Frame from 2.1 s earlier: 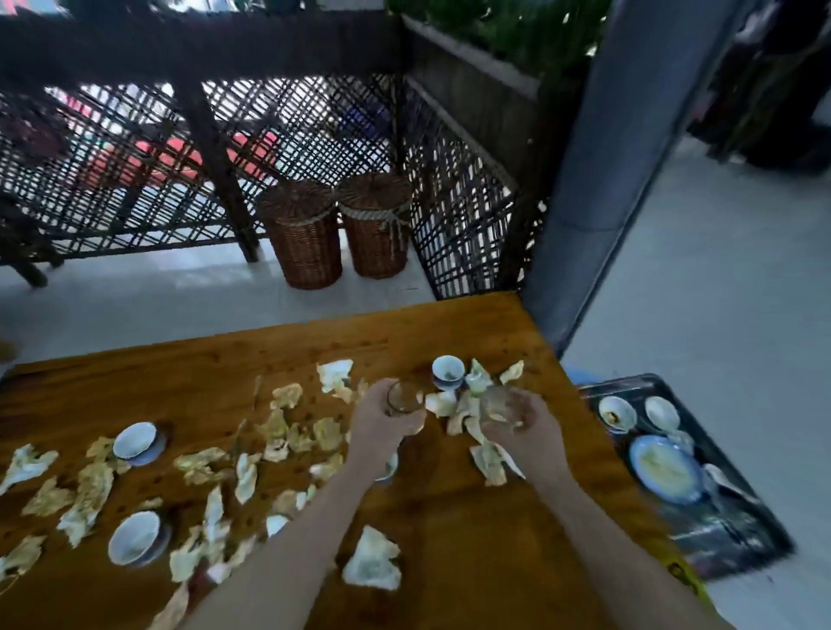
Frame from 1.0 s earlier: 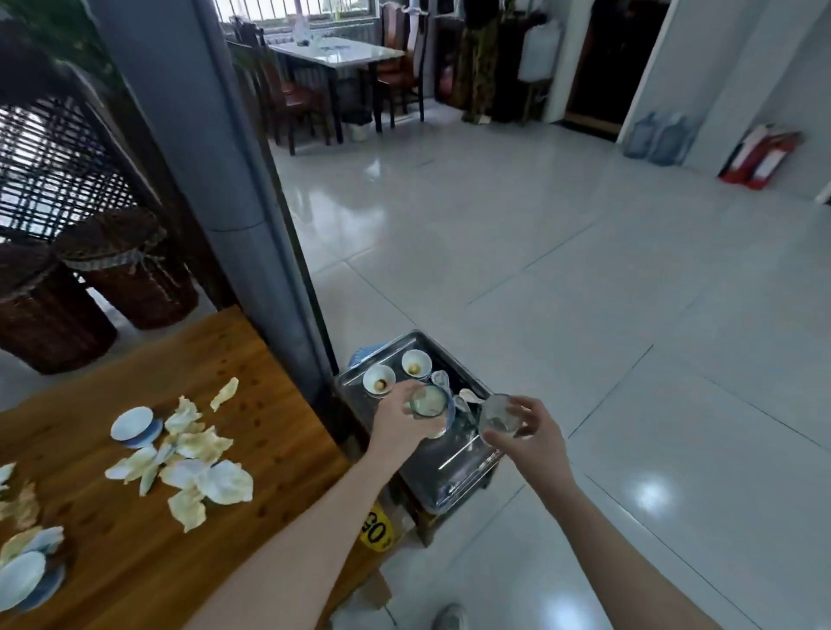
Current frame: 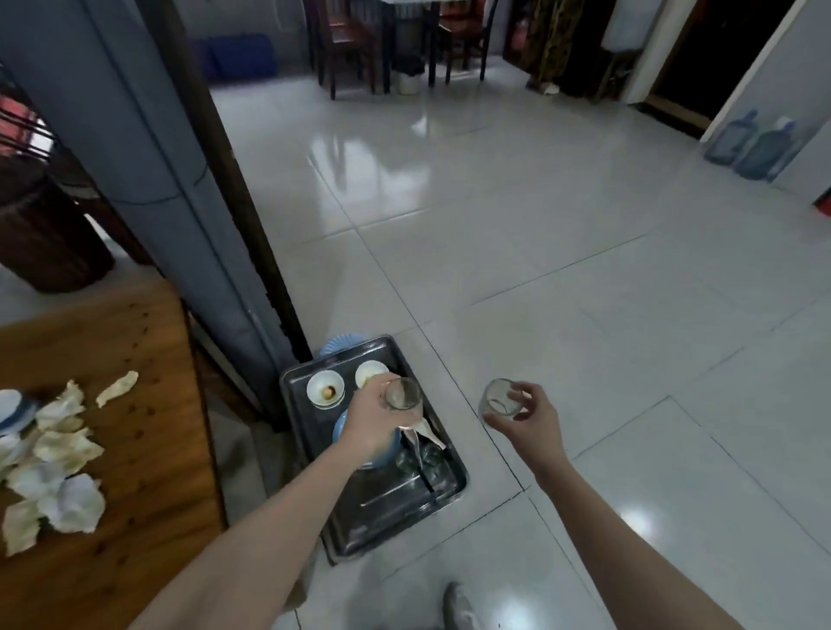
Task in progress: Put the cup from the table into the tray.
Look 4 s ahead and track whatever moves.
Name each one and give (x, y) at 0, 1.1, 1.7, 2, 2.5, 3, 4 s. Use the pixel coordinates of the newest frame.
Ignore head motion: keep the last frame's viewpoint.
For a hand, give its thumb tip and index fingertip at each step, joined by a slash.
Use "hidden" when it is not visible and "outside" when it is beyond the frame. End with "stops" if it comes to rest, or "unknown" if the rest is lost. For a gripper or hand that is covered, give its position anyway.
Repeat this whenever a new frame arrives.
greenish drinking glass: (403, 396) (404, 480) (414, 483) (417, 484) (417, 484) (417, 484) hidden
clear drinking glass: (501, 400) (450, 459) (444, 472) (447, 475) (447, 475) hidden hidden
left hand: (419, 420)/(406, 387) (420, 499)/(399, 476) (429, 499)/(410, 479) (421, 505)/(398, 480) (373, 476)/(343, 446) (194, 480)/(152, 450) outside
right hand: (483, 416)/(507, 388) (448, 486)/(447, 456) (443, 495)/(441, 465) (464, 486)/(451, 456) (444, 414)/(436, 392) (335, 397)/(319, 371) outside

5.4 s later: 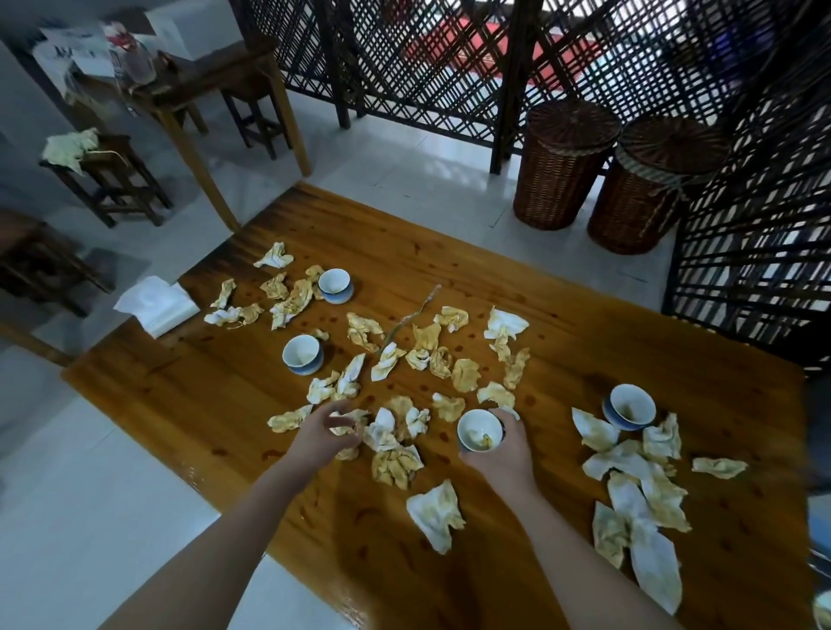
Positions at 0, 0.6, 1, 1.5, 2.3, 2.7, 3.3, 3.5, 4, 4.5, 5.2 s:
blue and white teacup: (480, 433) (412, 381) (379, 352) (380, 368) (474, 456) outside outside outside outside outside outside
blue and white teacup: (303, 353) (303, 353) (304, 356) (312, 359) (412, 374) (514, 503) outside outside outside outside outside
left hand: (362, 436)/(353, 404) (302, 400)/(295, 370) (287, 377)/(279, 339) (306, 380)/(303, 339) (409, 402)/(409, 355) (514, 564)/(525, 499) outside outside outside outside outside
right hand: (456, 453)/(486, 411) (388, 400)/(416, 362) (355, 370)/(383, 337) (356, 377)/(387, 351) (439, 458)/(492, 441) outside outside outside outside outside outside

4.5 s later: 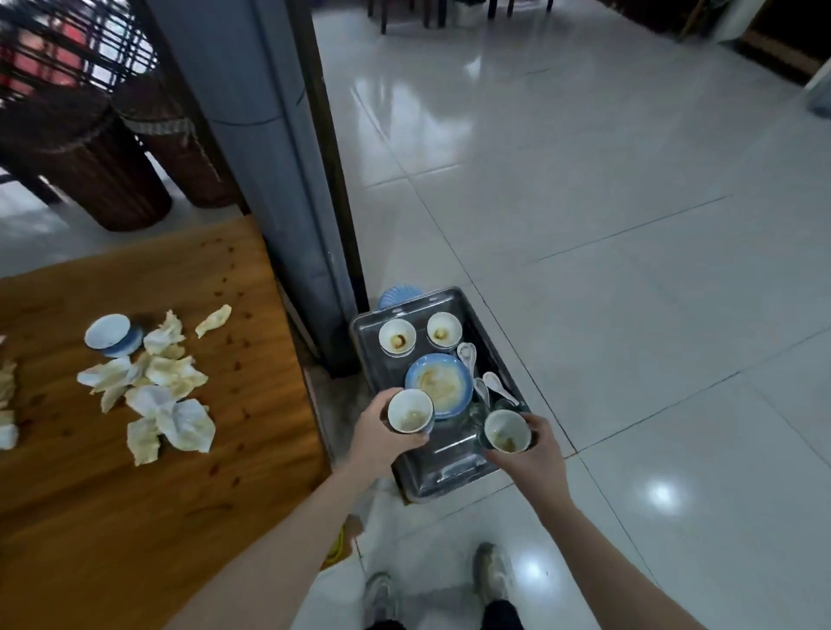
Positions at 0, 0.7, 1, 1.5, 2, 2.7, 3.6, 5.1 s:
blue and white teacup: (508, 433) (498, 411) (483, 415) (466, 430) (455, 436) (446, 433) (452, 433) hidden
blue and white teacup: (410, 413) (414, 438) (417, 440) (416, 444) (415, 444) (416, 445) (416, 445) hidden
left hand: (428, 441)/(407, 396) (434, 452)/(410, 424) (436, 451)/(411, 425) (432, 455)/(408, 428) (413, 448)/(388, 426) (409, 454)/(389, 431) (421, 429)/(395, 400) outside
right hand: (481, 452)/(514, 418) (482, 434)/(498, 402) (471, 438)/(482, 404) (454, 452)/(466, 419) (445, 459)/(455, 423) (439, 452)/(446, 422) (461, 419)/(458, 392) (94, 419)/(89, 382)

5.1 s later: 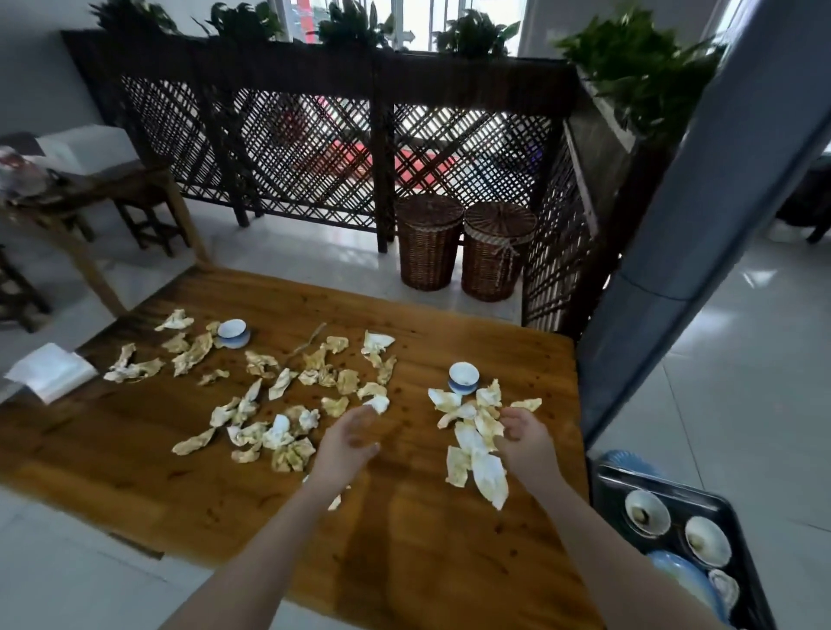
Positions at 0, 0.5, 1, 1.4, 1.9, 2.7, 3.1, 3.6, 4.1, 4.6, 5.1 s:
blue and white teacup: (464, 378) (464, 378) (463, 380) (460, 382) (416, 364) (298, 345) (299, 348) (320, 356) (359, 383) (465, 484) (615, 618)
blue and white teacup: (232, 334) (232, 334) (232, 334) (232, 334) (232, 334) (232, 334) (233, 332) (248, 334) (296, 358) (396, 440) (537, 545)
left hand: (379, 446)/(373, 407) (384, 414)/(377, 384) (396, 397)/(390, 374) (386, 392)/(377, 373) (350, 388)/(347, 364) (219, 349)/(215, 331) (235, 343)/(224, 321) (257, 343)/(247, 321) (304, 369)/(300, 342) (406, 466)/(403, 419) (553, 591)/(547, 517)
right hand: (495, 441)/(499, 414) (471, 408)/(479, 385) (455, 388)/(472, 365) (444, 386)/(468, 366) (394, 370)/(422, 344) (268, 348)/(295, 326) (269, 350)/(297, 329) (289, 357)/(319, 337) (325, 384)/(361, 364) (424, 489)/(477, 468) (570, 620)/(639, 610)

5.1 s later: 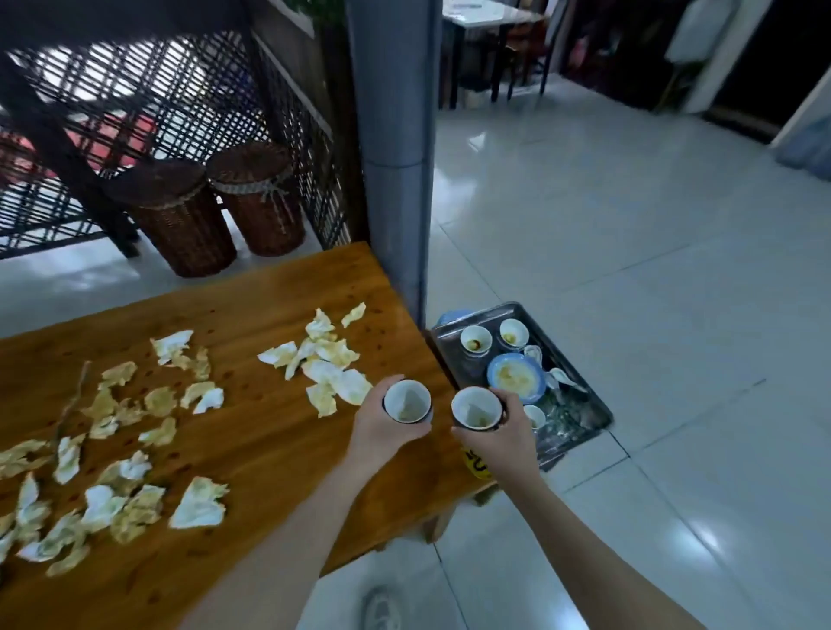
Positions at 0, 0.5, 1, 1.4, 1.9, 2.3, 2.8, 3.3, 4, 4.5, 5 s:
blue and white teacup: (476, 409) (559, 369) (608, 374) (620, 385) (582, 421) (558, 436) (549, 439) stops
blue and white teacup: (408, 403) (477, 356) (524, 352) (551, 402) (527, 435) (519, 445) stops
left hand: (431, 424)/(404, 379) (497, 376)/(475, 333) (545, 373)/(525, 336) (576, 417)/(552, 386) (550, 445)/(523, 422) (542, 455)/(517, 431) (541, 457)/(512, 433) (535, 461)/(514, 432) (533, 404)/(513, 379) (453, 369)/(427, 344) (274, 426)/(245, 402)
right hand: (449, 431)/(484, 391) (536, 381)/(567, 355) (586, 383)/(615, 362) (607, 397)/(626, 374) (573, 435)/(584, 410) (554, 452)/(558, 425) (546, 457)/(548, 428) (547, 457)/(546, 426) (590, 395)/(582, 370) (525, 329)/(512, 305) (375, 360)/(368, 327)

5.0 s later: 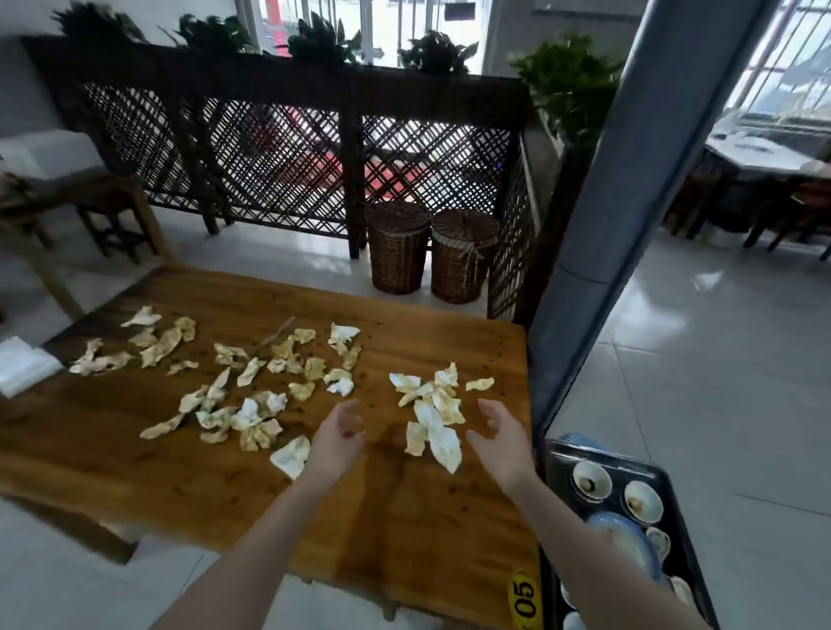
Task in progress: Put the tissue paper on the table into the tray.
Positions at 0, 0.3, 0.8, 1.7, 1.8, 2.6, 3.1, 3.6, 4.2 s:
bunch of crumpled white tissues: (435, 435) (435, 435) (435, 435) (421, 430) (422, 430) (465, 407) (512, 429) (519, 449) (543, 440)
bunch of stained crumpled tissues: (426, 388) (426, 388) (426, 388) (426, 388) (426, 388) (424, 389) (431, 396) (436, 397) (462, 385)
left hand: (365, 432)/(357, 402) (347, 425)/(345, 395) (352, 419)/(349, 394) (365, 410)/(364, 388) (365, 410)/(365, 388) (407, 396)/(402, 369) (443, 407)/(442, 382) (432, 402)/(443, 397) (457, 394)/(468, 389)
right hand: (467, 430)/(477, 400) (434, 440)/(450, 409) (432, 422)/(448, 398) (409, 438)/(423, 406) (411, 437)/(422, 411) (465, 413)/(463, 397) (509, 434)/(511, 421) (514, 455)/(519, 441) (540, 448)/(543, 432)

